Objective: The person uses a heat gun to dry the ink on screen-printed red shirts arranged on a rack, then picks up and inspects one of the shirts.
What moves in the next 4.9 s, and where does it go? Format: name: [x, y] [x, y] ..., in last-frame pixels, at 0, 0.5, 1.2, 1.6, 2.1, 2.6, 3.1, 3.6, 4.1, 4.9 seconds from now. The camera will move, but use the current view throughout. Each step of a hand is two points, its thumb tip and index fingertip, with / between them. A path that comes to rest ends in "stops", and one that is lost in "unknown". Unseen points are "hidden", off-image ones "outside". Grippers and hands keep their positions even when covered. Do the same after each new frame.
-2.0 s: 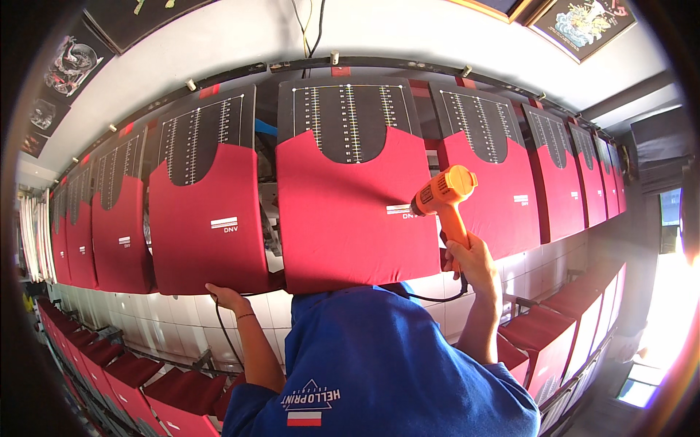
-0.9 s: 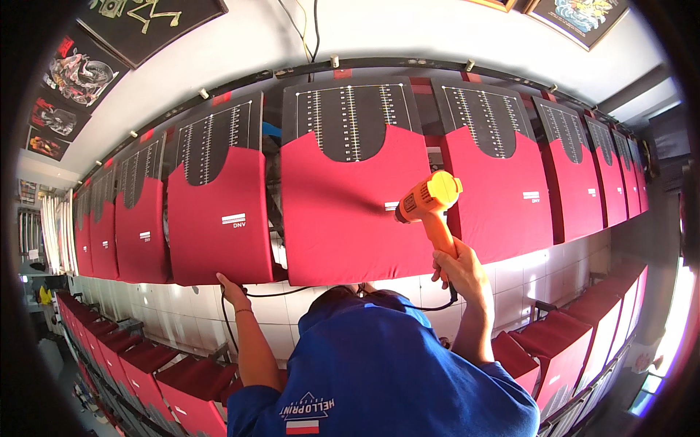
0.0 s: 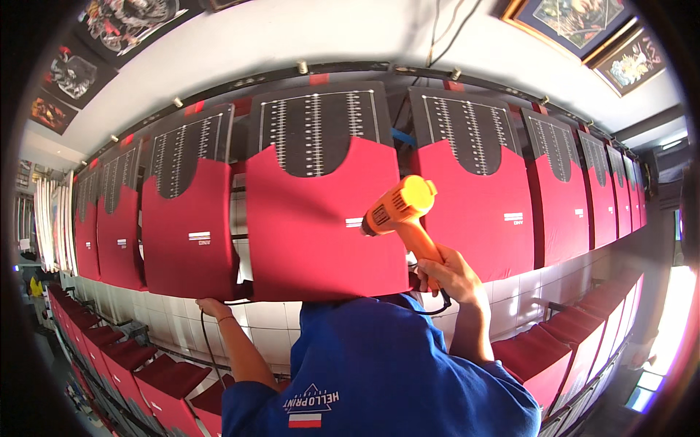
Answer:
orange heat gun: [402, 210] [367, 208] [366, 206] [371, 207] [384, 207] [398, 207] [402, 213] [402, 219] [392, 219] [345, 216]
left hand: [196, 300]/[203, 294] [190, 290]/[200, 284] [191, 288]/[200, 285] [190, 288]/[199, 284] [191, 287]/[199, 284] [190, 287]/[199, 285] [191, 288]/[200, 285] [190, 287]/[200, 285] [190, 286]/[201, 286] [171, 291]/[183, 294]
right hand: [424, 265]/[421, 261] [372, 262]/[379, 262] [372, 264]/[378, 264] [377, 263]/[383, 263] [389, 264]/[393, 262] [401, 262]/[404, 261] [405, 268]/[408, 268] [401, 274]/[404, 274] [394, 277]/[397, 274] [341, 269]/[345, 270]

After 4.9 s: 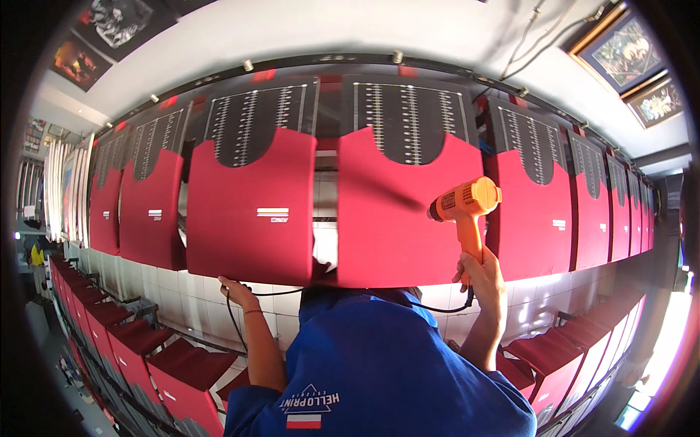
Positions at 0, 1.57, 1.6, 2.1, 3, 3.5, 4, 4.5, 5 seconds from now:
orange heat gun: [467, 205] [250, 195] [250, 195] [254, 198] [278, 199] [281, 204] [282, 212] [270, 206] [133, 204]
left hand: [218, 274]/[229, 277] [155, 258]/[164, 256] [155, 258]/[164, 256] [155, 257]/[164, 255] [154, 257]/[165, 255] [156, 257]/[165, 254] [156, 257]/[165, 257] [133, 265]/[141, 267] [106, 248]/[114, 255]
right hand: [461, 254]/[460, 254] [245, 248]/[256, 249] [246, 248]/[257, 249] [253, 251]/[261, 249] [271, 253]/[280, 253] [274, 258]/[283, 258] [277, 266]/[282, 265] [258, 256]/[266, 256] [130, 238]/[137, 239]

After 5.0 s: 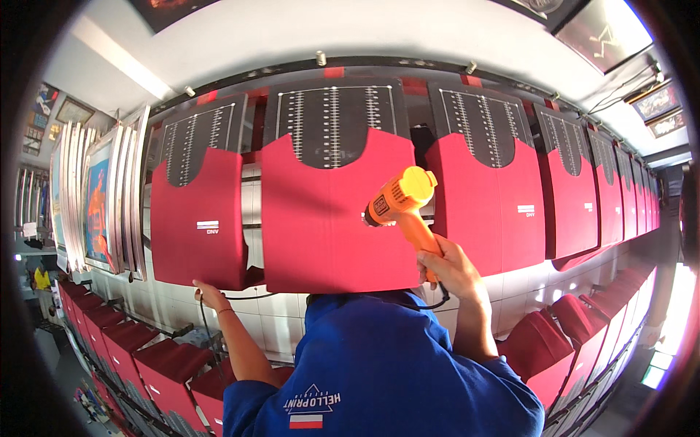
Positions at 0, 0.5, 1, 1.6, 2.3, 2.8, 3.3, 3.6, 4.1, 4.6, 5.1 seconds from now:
orange heat gun: [404, 201] [374, 202] [375, 200] [382, 205] [402, 203] [412, 202] [410, 214] [412, 216] [404, 216] [383, 210] [173, 223]
left hand: [191, 284]/[200, 290] [193, 279]/[205, 280] [193, 279]/[204, 280] [193, 279]/[204, 281] [193, 279]/[204, 281] [193, 279]/[205, 282] [193, 279]/[204, 281] [193, 279]/[205, 280] [194, 278]/[204, 279] [172, 289]/[183, 290] [158, 273]/[169, 275]
right hand: [419, 254]/[419, 254] [381, 257]/[386, 256] [383, 257]/[388, 256] [390, 259]/[395, 258] [405, 258]/[408, 257] [413, 256]/[417, 257] [414, 269]/[416, 267] [412, 271]/[414, 269] [406, 271]/[408, 268] [374, 261]/[378, 260] [182, 264]/[191, 260]

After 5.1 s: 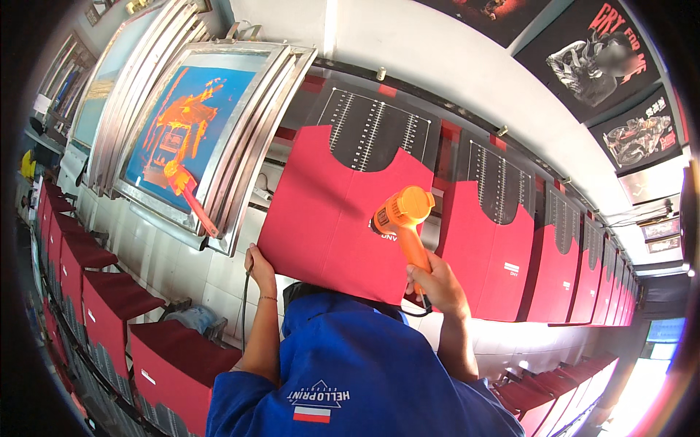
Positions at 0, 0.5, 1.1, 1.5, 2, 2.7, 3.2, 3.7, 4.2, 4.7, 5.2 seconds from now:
orange heat gun: [404, 216] [382, 203] [377, 197] [384, 199] [400, 207] [414, 213] [415, 218] [420, 233] [415, 242] [407, 242] [111, 273]
left hand: [250, 244]/[262, 251] [259, 244]/[263, 254] [261, 244]/[268, 254] [260, 244]/[269, 253] [261, 245]/[270, 252] [261, 246]/[268, 252] [261, 246]/[267, 255] [252, 249]/[260, 251] [255, 301]/[262, 302] [263, 327]/[267, 325] [170, 339]/[180, 338]
right hand: [411, 266]/[409, 263] [405, 256]/[405, 255] [398, 256]/[400, 257] [403, 258]/[404, 255] [415, 264]/[416, 260] [425, 266]/[425, 264] [427, 272]/[426, 270] [426, 277]/[424, 272] [420, 270]/[417, 263] [429, 248]/[422, 238] [200, 288]/[172, 261]

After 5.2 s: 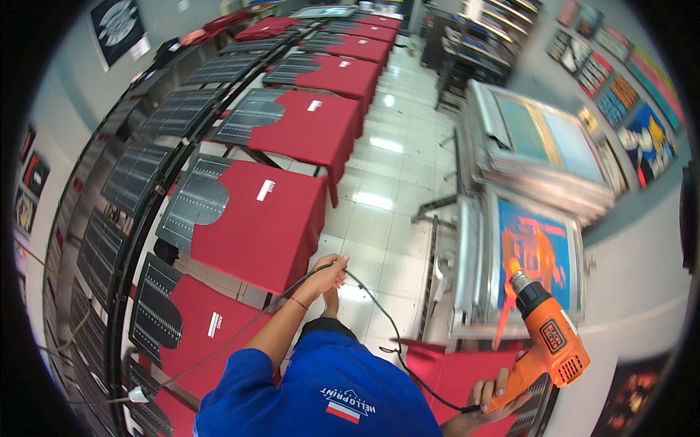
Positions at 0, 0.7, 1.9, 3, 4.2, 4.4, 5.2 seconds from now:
orange heat gun: [550, 339] outside [218, 117] stops
left hand: [346, 258]/[345, 269] [203, 94]/[214, 96] [347, 225]/[350, 227] [342, 325]/[346, 323] outside outside outside
right hand: [521, 393]/[523, 359] [306, 11]/outside [241, 113]/[225, 107] [323, 270]/[315, 272] [196, 400]/[208, 407] [197, 390]/[202, 390] [187, 383]/[190, 382]

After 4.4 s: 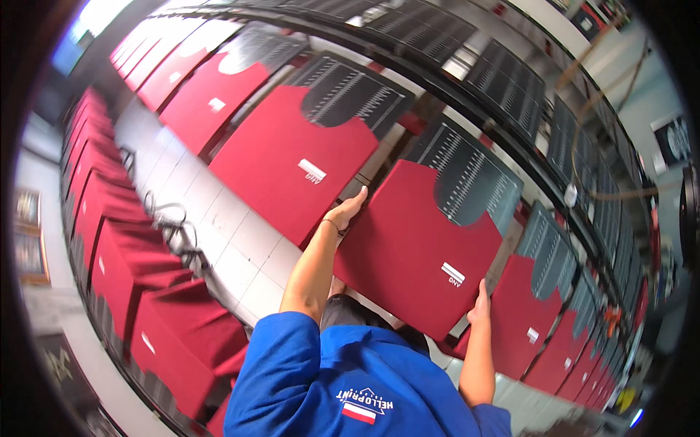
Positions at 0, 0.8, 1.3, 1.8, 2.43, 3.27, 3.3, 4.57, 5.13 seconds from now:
red printed shirt: [416, 251] [417, 254] [418, 254] [418, 254] [314, 190] [309, 185] [307, 186] [456, 308] [461, 324]
left hand: [367, 190]/[369, 203] [375, 169]/[380, 172] [365, 148]/[376, 151] [249, 114]/[247, 119] [269, 109]/[268, 114] [219, 168]/[228, 174] [215, 172]/[223, 178] [367, 297]/[363, 301] [366, 253]/[368, 261]
right hand: [484, 281]/[475, 278] [494, 273]/[490, 272] [509, 278]/[505, 274] [362, 203]/[352, 203] [373, 189]/[373, 191] [328, 239]/[319, 232] [321, 242]/[313, 236] [537, 334]/[534, 328] [565, 372]/[565, 358]

